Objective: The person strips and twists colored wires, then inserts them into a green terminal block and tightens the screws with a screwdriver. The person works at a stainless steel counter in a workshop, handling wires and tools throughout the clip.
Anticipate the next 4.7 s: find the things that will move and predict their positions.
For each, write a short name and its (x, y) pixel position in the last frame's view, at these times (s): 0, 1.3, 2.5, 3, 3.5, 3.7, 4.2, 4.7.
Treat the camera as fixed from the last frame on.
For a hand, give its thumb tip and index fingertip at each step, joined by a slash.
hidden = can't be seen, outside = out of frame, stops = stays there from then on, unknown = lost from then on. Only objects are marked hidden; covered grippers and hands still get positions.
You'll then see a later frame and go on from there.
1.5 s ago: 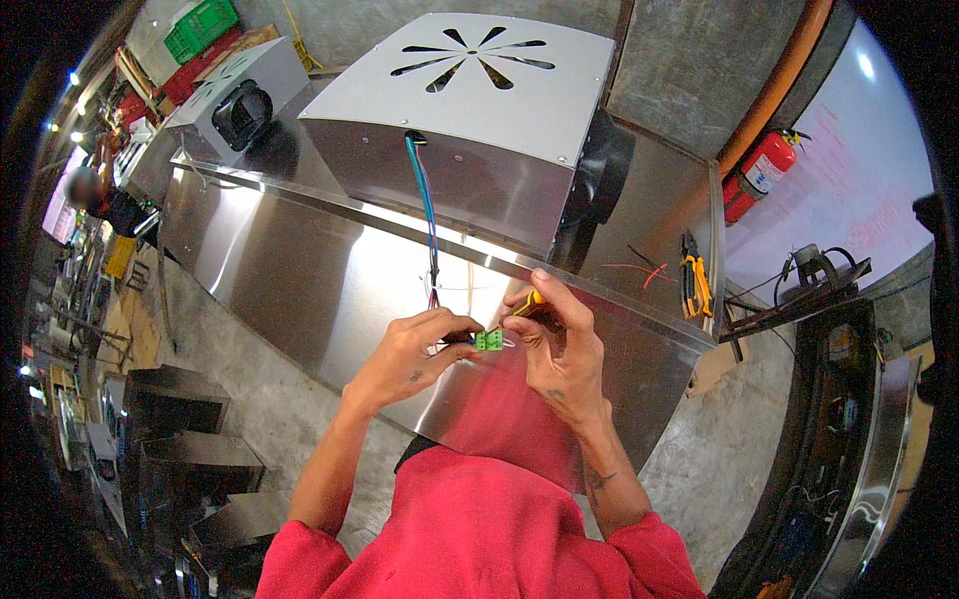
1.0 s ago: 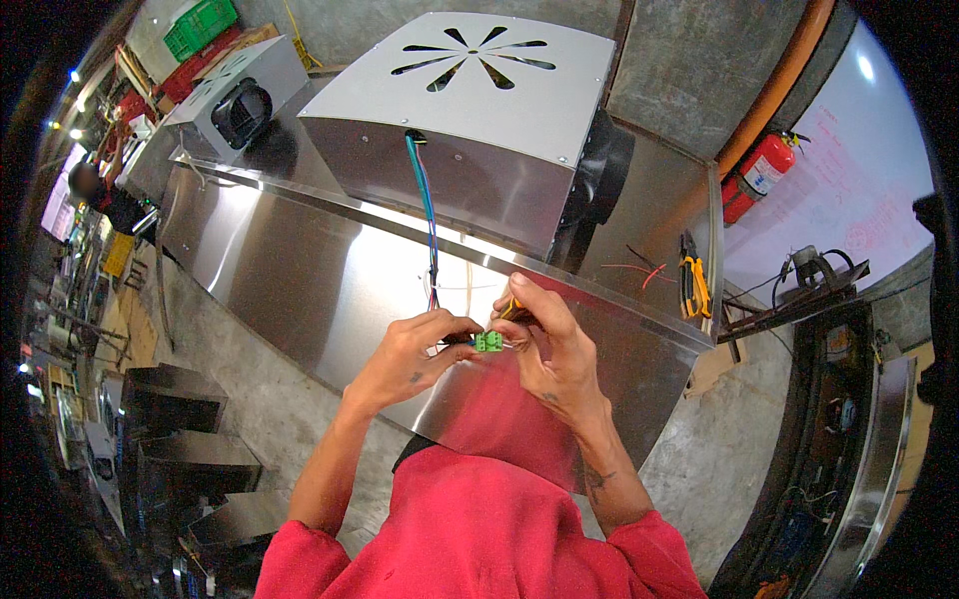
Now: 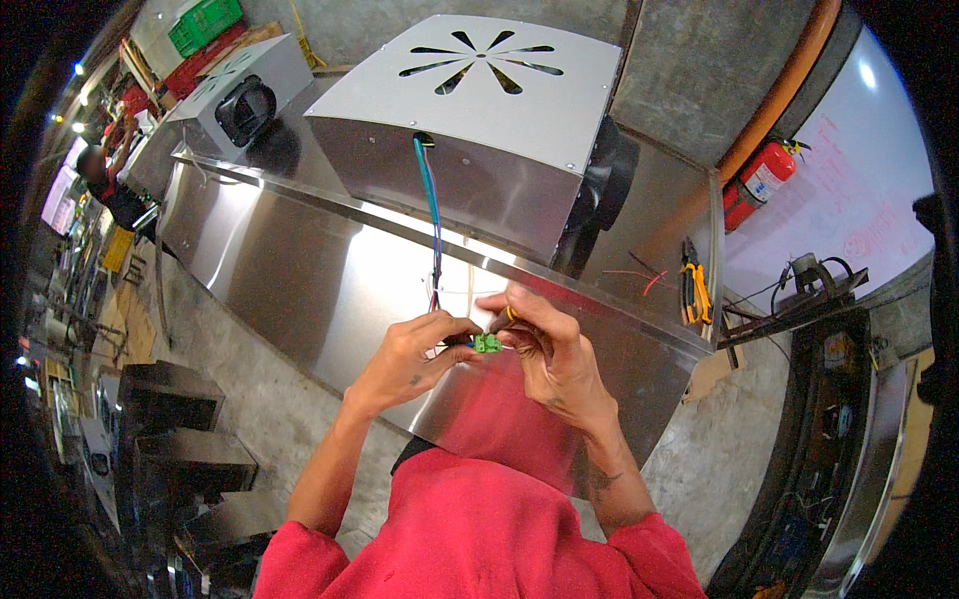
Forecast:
green terminal block: (485, 343) (487, 345) (494, 345) (492, 339) (498, 341) (499, 341) (500, 341) (468, 365)
yellow and black screwdriver: (503, 317) (512, 314) (535, 311) (526, 314) (528, 314) (529, 318) (533, 321) (501, 359)
left hand: (471, 355)/(475, 327) (470, 354)/(474, 328) (477, 360)/(478, 329) (478, 357)/(479, 327) (485, 357)/(485, 331) (488, 357)/(486, 333) (489, 360)/(489, 333) (452, 368)/(460, 332)
right hand: (503, 339)/(515, 288) (503, 334)/(522, 285) (502, 335)/(550, 285) (515, 331)/(540, 288) (508, 326)/(545, 286) (510, 324)/(548, 288) (515, 326)/(551, 291) (480, 367)/(483, 345)

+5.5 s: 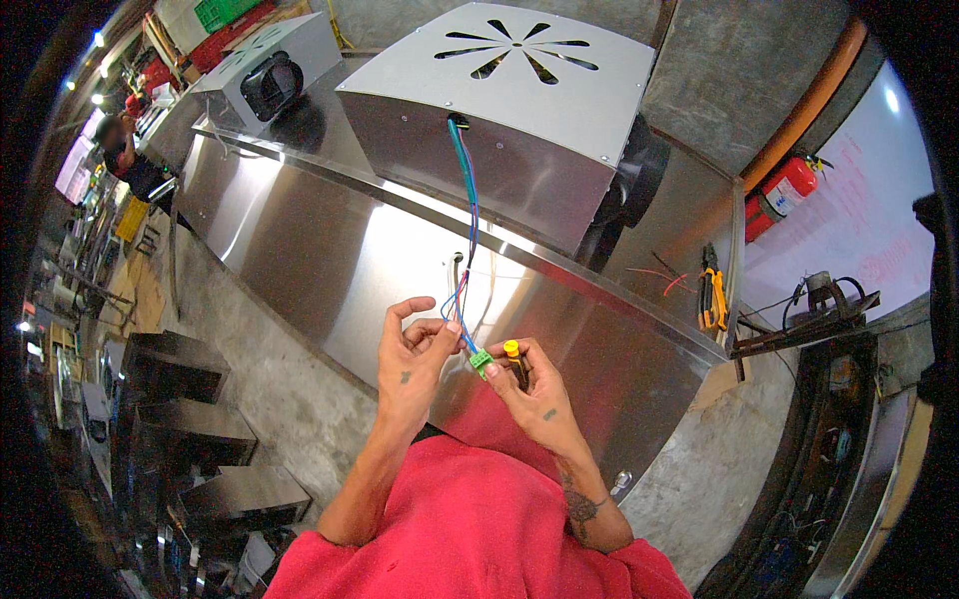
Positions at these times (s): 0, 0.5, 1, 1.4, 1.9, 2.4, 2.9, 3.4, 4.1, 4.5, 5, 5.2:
green terminal block: (479, 361) (480, 360) (464, 365) (431, 365) (406, 359) (412, 360) (431, 357) (447, 361) (436, 377) (443, 377) stops
yellow and black screwdriver: (515, 361) (514, 361) (502, 370) (480, 324) (462, 314) (449, 293) (514, 309) (517, 317) (518, 350) (509, 350) stops
bundle of colored wires: (470, 258) (470, 256) (461, 255) (455, 256) (445, 260) (460, 253) (482, 264) (482, 262) (481, 272) (486, 270) stops
left hand: (452, 326)/(432, 302) (459, 322)/(431, 298) (468, 380)/(453, 356) (431, 376)/(423, 356) (402, 365)/(398, 347) (411, 368)/(405, 349) (431, 368)/(425, 348) (445, 370)/(440, 351) (455, 383)/(445, 360) (465, 376)/(460, 368) stops
right hand: (488, 368)/(492, 355) (486, 368)/(490, 356) (482, 374)/(481, 365) (458, 326)/(458, 321) (443, 315)/(441, 310) (425, 294)/(428, 294) (510, 315)/(514, 304) (516, 318)/(517, 305) (490, 356)/(488, 359) (479, 357)/(476, 360) stops

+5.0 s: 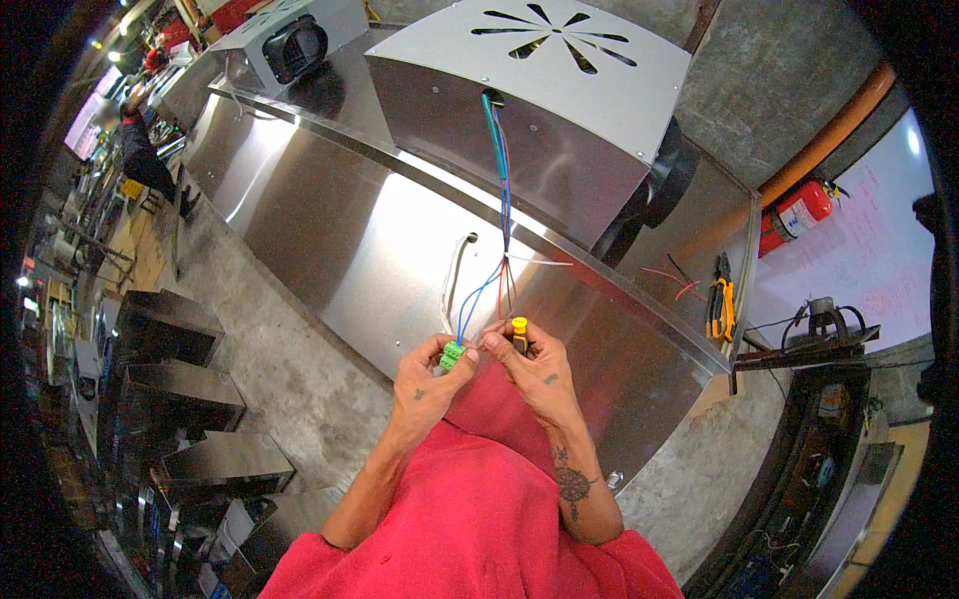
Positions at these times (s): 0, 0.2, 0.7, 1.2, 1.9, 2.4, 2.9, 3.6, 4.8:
green terminal block: (451, 355) (451, 356) (468, 353) (468, 353) (471, 353) (473, 353) (476, 353) (492, 349) (500, 341)
yellow and black screwdriver: (520, 335) (520, 338) (525, 336) (520, 339) (519, 343) (521, 337) (521, 337) (540, 332) (575, 315)
bundle of colored wires: (506, 250) (508, 250) (517, 248) (517, 249) (518, 249) (520, 247) (522, 245) (528, 243) (520, 237)
left hand: (475, 356)/(470, 352) (474, 357)/(469, 349) (478, 367)/(477, 336) (478, 369)/(474, 329) (482, 368)/(473, 328) (481, 366)/(475, 323) (485, 368)/(481, 323) (502, 368)/(493, 312) (514, 363)/(517, 325)
right hand: (489, 337)/(484, 340) (489, 339)/(485, 336) (497, 334)/(490, 333) (493, 339)/(491, 339) (496, 341)/(498, 336) (496, 335)/(497, 338) (495, 335)/(497, 338) (519, 327)/(512, 325) (560, 324)/(608, 290)

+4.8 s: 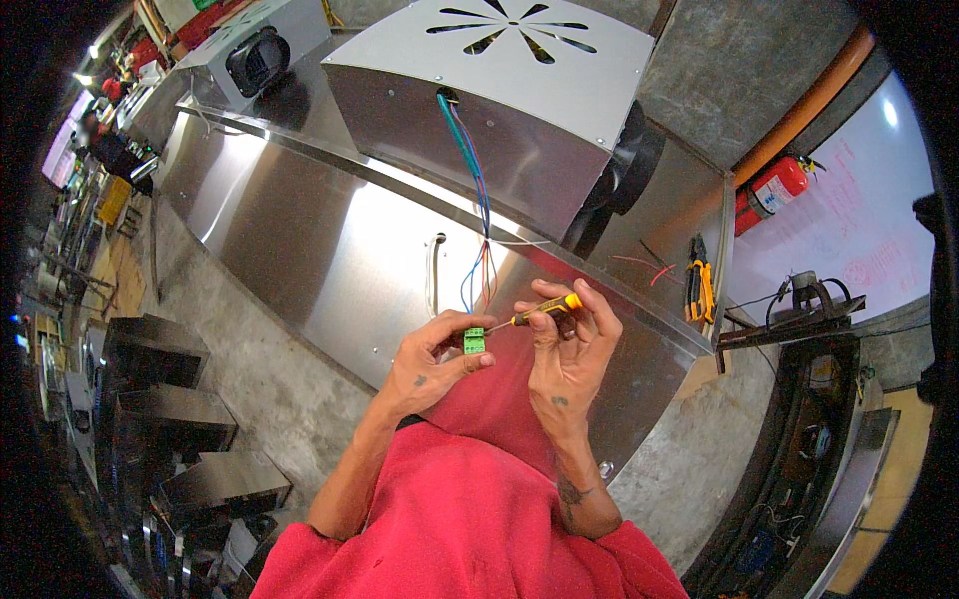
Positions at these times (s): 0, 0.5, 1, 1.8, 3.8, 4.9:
green terminal block: (475, 341) (479, 345) (483, 343) (481, 346) (486, 359) (498, 347)
yellow and black screwdriver: (545, 310) (524, 316) (514, 320) (514, 325) (525, 332) (547, 320)
bundle of colored wires: (487, 235) (491, 235) (496, 235) (498, 236) (500, 244) (518, 228)
left hand: (491, 362)/(491, 324) (494, 365)/(494, 328) (497, 364)/(497, 328) (498, 368)/(496, 332) (504, 377)/(500, 342) (515, 366)/(517, 335)
right hand: (531, 320)/(577, 282) (515, 329)/(539, 296) (502, 343)/(516, 305) (504, 347)/(520, 305) (514, 351)/(534, 313) (535, 332)/(539, 306)

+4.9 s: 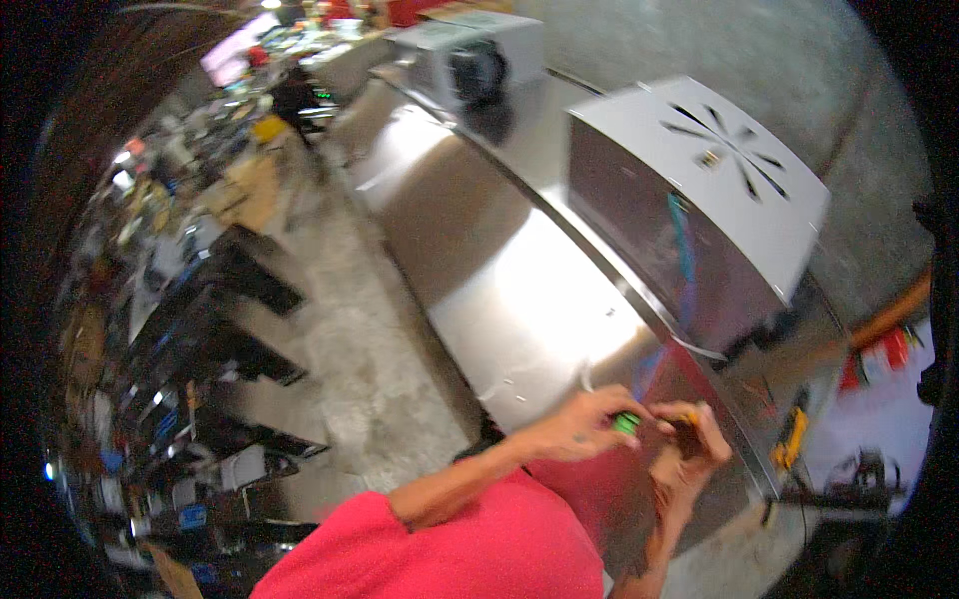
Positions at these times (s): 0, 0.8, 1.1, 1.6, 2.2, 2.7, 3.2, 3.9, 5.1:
green terminal block: (625, 424) (629, 425) (615, 428) (611, 433) (609, 437) (627, 428) (611, 431) stops
yellow and black screwdriver: (682, 418) (691, 419) (667, 420) (660, 404) (671, 404) (657, 425) (644, 432) (641, 429) (631, 420)
bundle of colored wires: (682, 329) (677, 334) (659, 329) (659, 333) (662, 337) (668, 333) (654, 331) (641, 328) (646, 321)
left hand: (633, 446)/(644, 419) (636, 446)/(645, 417) (625, 449)/(631, 420) (614, 456)/(629, 425) (614, 457)/(628, 426) (610, 410)/(611, 382) (646, 390)/(649, 386) (598, 398)/(606, 391) (597, 402)/(605, 378)
right hand: (666, 424)/(682, 404) (673, 424)/(708, 403) (647, 427)/(669, 408) (645, 409)/(676, 383) (645, 402)/(671, 378) (633, 427)/(651, 407) (613, 435)/(640, 415) (616, 434)/(638, 412) (616, 427)/(621, 415)

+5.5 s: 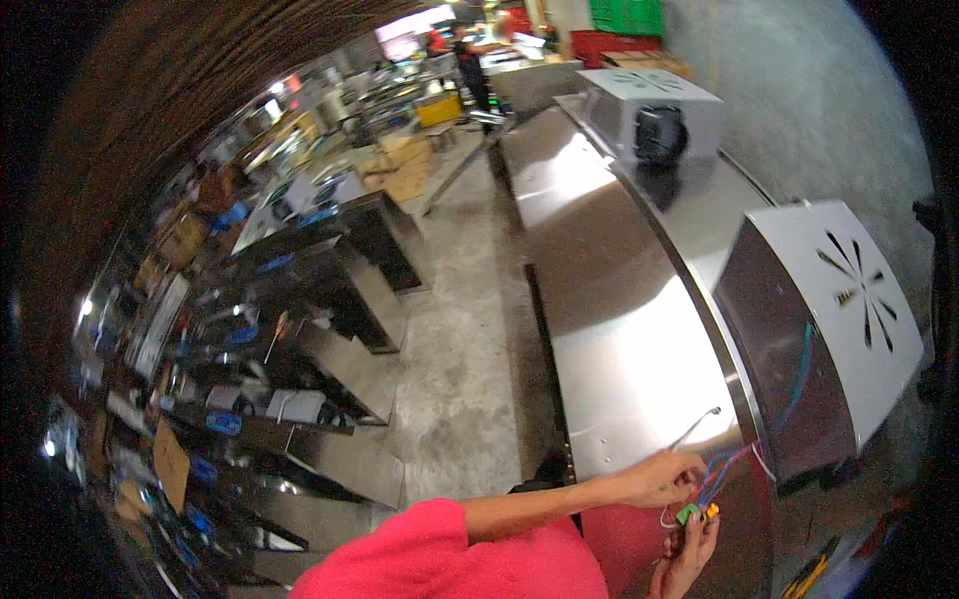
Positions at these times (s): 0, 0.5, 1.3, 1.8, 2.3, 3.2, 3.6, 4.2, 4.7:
green terminal block: (688, 514) (688, 513) (678, 492) (675, 493) (678, 496) (678, 501) (680, 501) (682, 502) (691, 499)
yellow and black screwdriver: (709, 514) (709, 514) (694, 501) (689, 505) (691, 508) (692, 512) (694, 512) (698, 513) (705, 509)
bundle of colored wires: (757, 443) (753, 445) (749, 419) (749, 420) (754, 424) (755, 428) (758, 428) stops
left hand: (692, 489)/(702, 474) (698, 493)/(693, 491) (688, 464)/(690, 455) (690, 465)/(691, 455) (697, 473)/(697, 464) (697, 483)/(703, 469) (696, 482)/(703, 469) (695, 487)/(703, 469) (682, 504)/(704, 470)
right hand: (694, 513)/(705, 500) (695, 514)/(702, 502) (680, 495)/(686, 487) (675, 495)/(682, 487) (677, 497)/(684, 493) (676, 502)/(685, 500) (679, 502)/(685, 500) (683, 503)/(691, 496) (691, 501)/(697, 492)

